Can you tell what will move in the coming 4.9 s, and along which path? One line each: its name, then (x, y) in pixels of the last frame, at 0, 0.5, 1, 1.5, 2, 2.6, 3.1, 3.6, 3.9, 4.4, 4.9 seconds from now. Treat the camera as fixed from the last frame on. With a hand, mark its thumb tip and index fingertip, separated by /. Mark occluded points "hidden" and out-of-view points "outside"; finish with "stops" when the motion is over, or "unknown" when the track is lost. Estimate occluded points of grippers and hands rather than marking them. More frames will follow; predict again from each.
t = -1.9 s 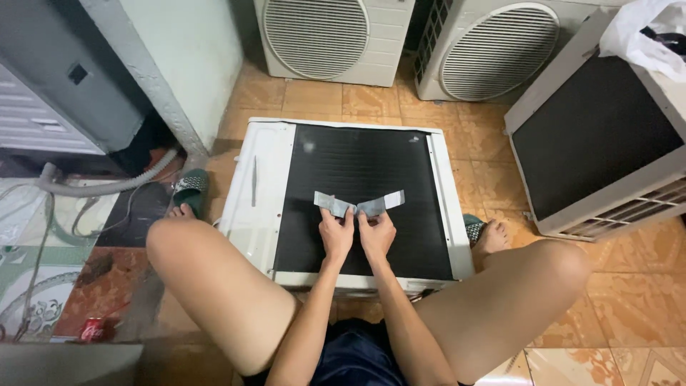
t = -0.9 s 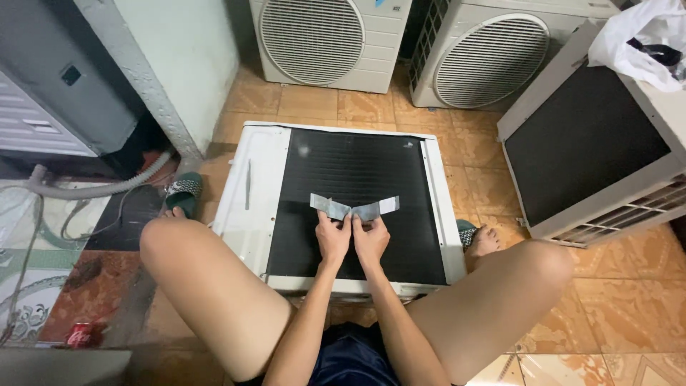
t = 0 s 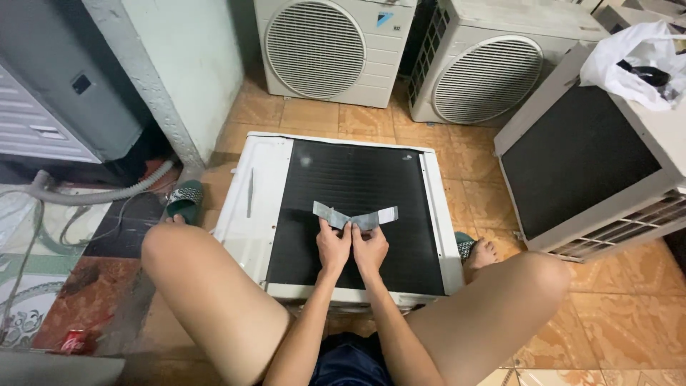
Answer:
grey metal blade: (331, 214) (326, 212) (334, 217) (323, 199) (324, 203) (339, 223) (323, 222) (334, 216) (339, 213) (328, 221) (332, 223)
grey metal blade with white label: (375, 218) (381, 213) (380, 230) (396, 199) (388, 198) (393, 210) (381, 230) (390, 224) (393, 225) (387, 221) (379, 224)
left hand: (346, 225)/(323, 213) (342, 218)/(336, 225) (343, 210)/(341, 201) (344, 212)/(344, 224) (345, 215)/(344, 231) (359, 216)/(353, 215) (346, 210)/(339, 205) (333, 205)/(350, 200) (344, 213)/(347, 197) (340, 222)/(333, 215) (344, 229)/(337, 233)
right hand: (354, 224)/(359, 232) (371, 219)/(373, 224) (381, 214)/(384, 208) (390, 212)/(380, 221) (382, 215)/(373, 229) (370, 215)/(372, 221) (363, 218)/(372, 220) (370, 216)/(371, 216) (376, 215)/(376, 219) (375, 224)/(377, 226) (368, 227)/(377, 227)

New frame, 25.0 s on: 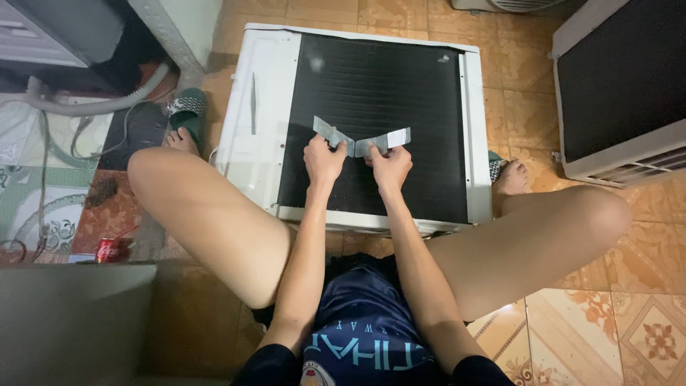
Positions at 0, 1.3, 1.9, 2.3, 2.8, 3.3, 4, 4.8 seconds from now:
grey metal blade with white label: (383, 142) (398, 140) stops
left hand: (342, 139)/(335, 145) (357, 141)/(349, 142) (359, 141)/(351, 146) (357, 140)/(351, 146) stops
right hand: (368, 146)/(374, 151) (386, 143)/(390, 149) stops

